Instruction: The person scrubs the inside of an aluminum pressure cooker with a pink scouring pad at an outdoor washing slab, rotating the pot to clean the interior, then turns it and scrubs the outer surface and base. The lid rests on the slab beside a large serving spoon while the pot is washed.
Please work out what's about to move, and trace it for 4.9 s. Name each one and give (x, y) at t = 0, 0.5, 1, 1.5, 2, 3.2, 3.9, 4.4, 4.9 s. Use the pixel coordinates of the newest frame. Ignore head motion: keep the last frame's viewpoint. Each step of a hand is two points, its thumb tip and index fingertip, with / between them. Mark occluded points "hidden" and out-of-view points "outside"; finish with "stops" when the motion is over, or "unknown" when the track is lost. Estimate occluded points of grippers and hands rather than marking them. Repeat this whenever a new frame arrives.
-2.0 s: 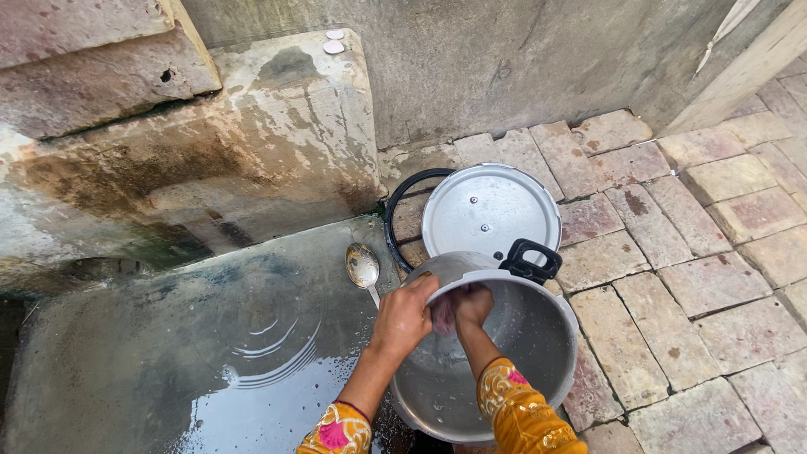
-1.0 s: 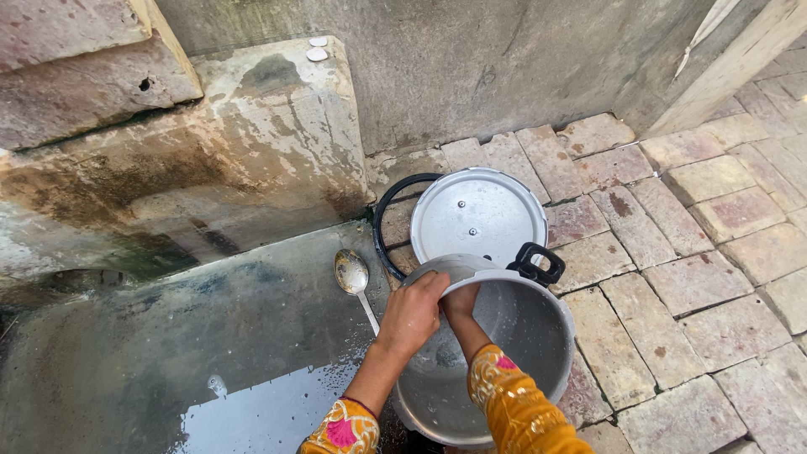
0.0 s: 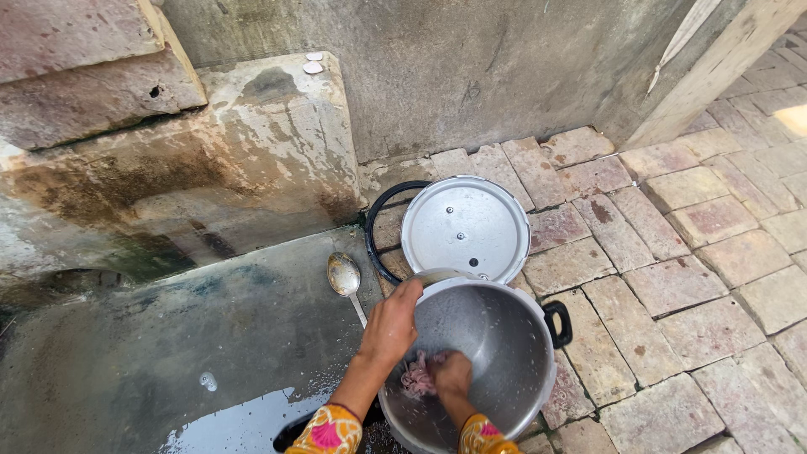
aluminum pressure cooker pot: (467, 363) (478, 362) (480, 358) (480, 359) (480, 362) (480, 362) (477, 348) (474, 360) (484, 362)
pink scouring pad: (420, 375) (446, 362) (444, 342) hidden hidden (454, 356) (438, 372) (431, 349) (457, 345)
left hand: (404, 311)/(415, 293) (430, 310)/(445, 285) (430, 316)/(442, 289) (434, 317)/(446, 292) (441, 324)/(453, 297) (428, 315)/(442, 292) (409, 374)/(393, 351) (414, 314)/(418, 295) (432, 314)/(439, 297)
right hand: (429, 363)/(432, 363) (448, 344)/(455, 337) (447, 312)/(455, 308) (445, 296)/(449, 296) (443, 298)/(446, 300) (461, 333)/(470, 330) (444, 351)/(453, 347) (430, 315)/(434, 314) (438, 301)/(442, 302)

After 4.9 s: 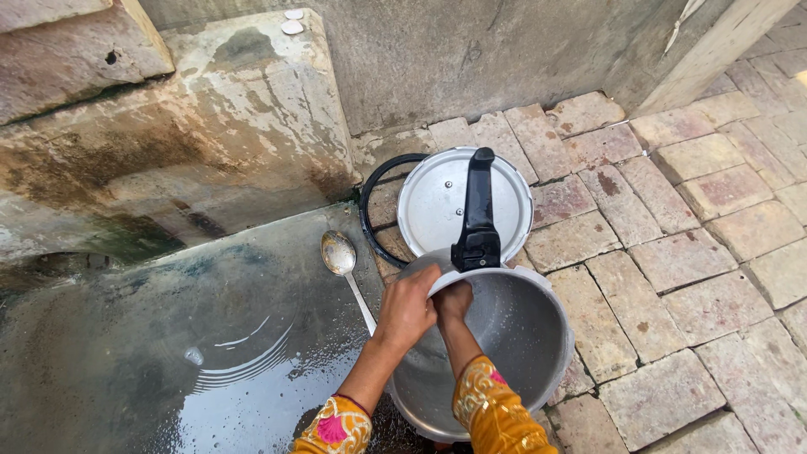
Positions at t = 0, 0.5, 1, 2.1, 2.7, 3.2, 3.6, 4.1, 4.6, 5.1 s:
pink scouring pad: (453, 326) (479, 322) (506, 318) hidden hidden hidden hidden hidden hidden (464, 307)
left hand: (424, 298)/(431, 281) (427, 296)/(434, 280) (435, 301)/(438, 284) (426, 312)/(430, 297) (430, 307)/(434, 291) (436, 312)/(442, 292) (435, 315)/(440, 292) (439, 308)/(446, 293) (432, 306)/(439, 286) (429, 306)/(437, 284)
right hand: (434, 281)/(438, 282) (418, 284)/(413, 287) (473, 322)/(478, 303) (511, 349)/(507, 331) (499, 373)/(504, 362) (502, 357)/(498, 344) (404, 335)/(410, 314) (409, 349)/(419, 331) (430, 340)/(432, 338) (463, 307)/(467, 300)

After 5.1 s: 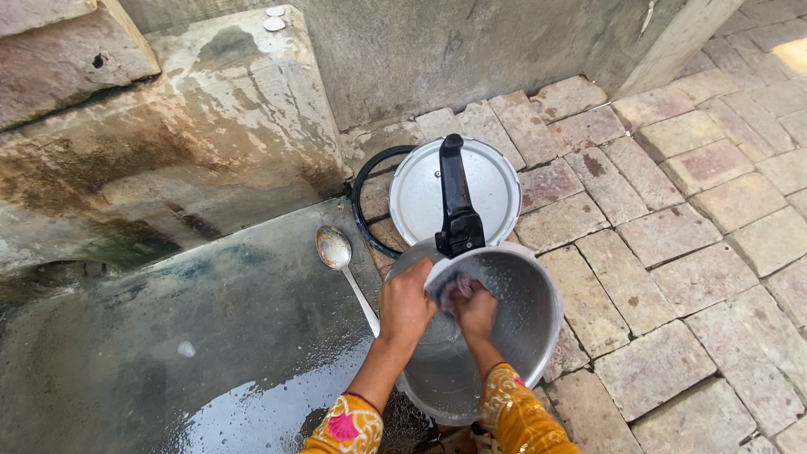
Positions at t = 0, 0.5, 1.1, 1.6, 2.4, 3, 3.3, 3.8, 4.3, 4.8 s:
aluminum pressure cooker pot: (472, 330) (468, 328) (462, 349) (465, 348) (465, 346) (469, 339) stops
pink scouring pad: (458, 291) (448, 327) (470, 302) (486, 284) hidden hidden (446, 318) (449, 334) (439, 338) (418, 343)
left hand: (422, 290)/(428, 267) (396, 290)/(401, 274) (401, 319)/(406, 300) (426, 302)/(437, 272) (420, 303)/(429, 279) (430, 301)/(446, 289) (421, 294)/(435, 279) (417, 297)/(431, 272) (416, 293)/(431, 270) (410, 287)/(425, 266)
right hand: (457, 291)/(460, 285) (446, 330)/(460, 311) (382, 343)/(385, 340) (465, 304)/(464, 300) (416, 288)/(421, 286) (411, 306)/(413, 304) (455, 299)/(468, 302) (447, 325)/(452, 322) (444, 327)/(442, 323) (418, 337)/(425, 332)

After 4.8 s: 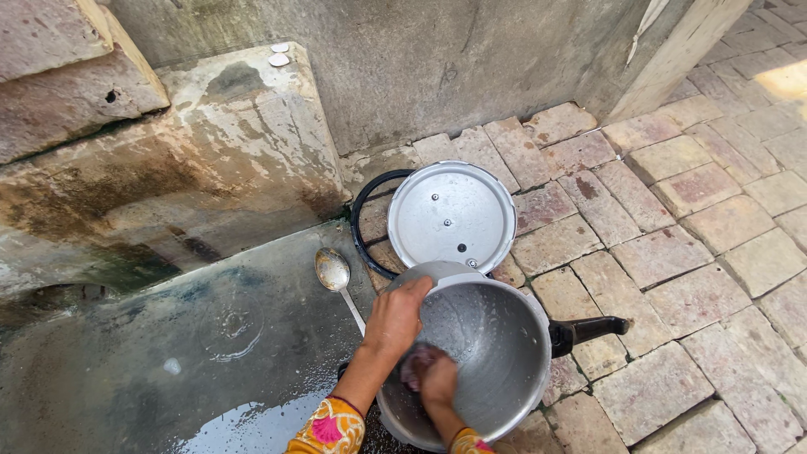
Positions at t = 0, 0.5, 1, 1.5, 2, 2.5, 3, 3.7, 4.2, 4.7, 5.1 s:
aluminum pressure cooker pot: (463, 357) (466, 361) (467, 358) (469, 364) (470, 361) (468, 358) (462, 356) (463, 352) (459, 355) (478, 346) (486, 357)
pink scouring pad: (419, 364) (408, 376) (444, 321) (441, 337) (450, 322) (449, 312) (443, 309) (446, 313) (443, 300) (461, 361) (434, 356)
left hand: (410, 308)/(425, 288) (418, 312)/(433, 291) (424, 311)/(439, 293) (429, 320)/(442, 295) (425, 313)/(437, 294) (421, 307)/(429, 292) (422, 310)/(432, 291) (424, 309)/(435, 291) (415, 306)/(427, 287) (396, 336)/(365, 323) (413, 367)/(407, 355)
right hand: (419, 359)/(425, 353) (413, 348)/(412, 347) (440, 317)/(446, 314) (445, 324)/(454, 323) (456, 309)/(467, 304) (457, 300)/(469, 297) (452, 288)/(464, 285) (439, 312)/(441, 309) (441, 295)/(448, 290) (462, 352)/(476, 344) (432, 351)/(435, 353)

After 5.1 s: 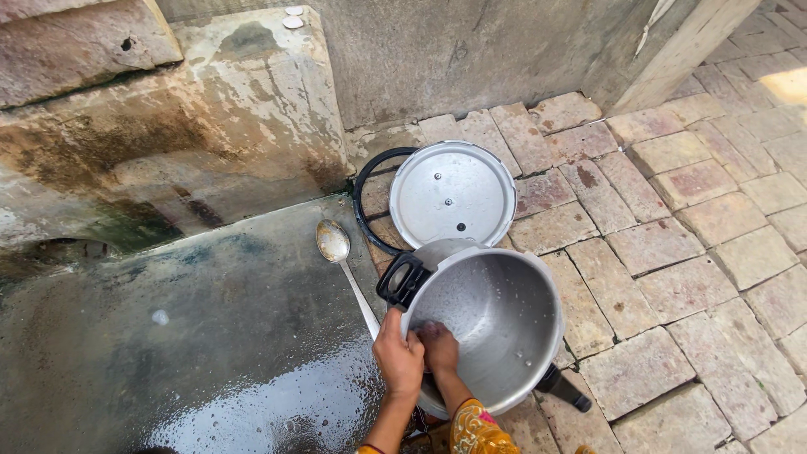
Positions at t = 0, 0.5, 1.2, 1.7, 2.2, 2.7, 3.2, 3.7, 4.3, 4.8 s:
aluminum pressure cooker pot: (479, 328) (450, 314) (455, 296) (448, 292) (457, 296) (460, 302) (451, 302) stops
pink scouring pad: (427, 329) (416, 331) (400, 334) hidden hidden hidden hidden hidden hidden hidden
left hand: (408, 334)/(403, 322) (380, 278)/(384, 259) (401, 268)/(410, 252) (416, 286)/(437, 244) (419, 286)/(443, 243) (414, 288)/(440, 246) (403, 286)/(425, 245) (411, 284)/(434, 244) (408, 286)/(431, 250) (412, 290)/(430, 250)
right hand: (426, 324)/(429, 326) (476, 306)/(475, 299) (407, 306)/(399, 312) (385, 319)/(386, 313) (403, 321)/(411, 308) (443, 315)/(446, 307) (477, 311)/(484, 301) (482, 320)/(489, 317) (490, 323)/(498, 320) (469, 340)/(475, 332)

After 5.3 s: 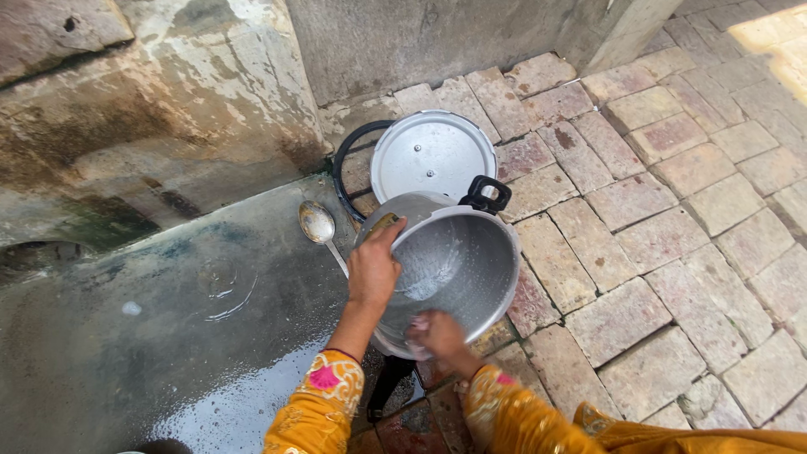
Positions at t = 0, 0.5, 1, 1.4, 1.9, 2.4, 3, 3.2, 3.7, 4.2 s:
pink scouring pad: (417, 334) (393, 345) (381, 339) hidden hidden hidden (454, 258) (446, 268) hidden hidden
left hand: (395, 263)/(403, 218) (398, 262)/(405, 217) (390, 256)/(405, 215) (388, 255)/(405, 213) (392, 259)/(412, 216) (401, 258)/(417, 214) (403, 259)/(417, 216) (402, 253)/(419, 213) (400, 253)/(418, 211) (386, 254)/(400, 212)
right hand: (418, 313)/(418, 310) (387, 322)/(386, 318) (370, 310)/(371, 303) (436, 295)/(444, 282) (460, 265)/(456, 248) (453, 269)/(449, 261) (448, 271)/(447, 261) (431, 272)/(434, 262) (463, 271)/(460, 259) (448, 300)/(445, 283)

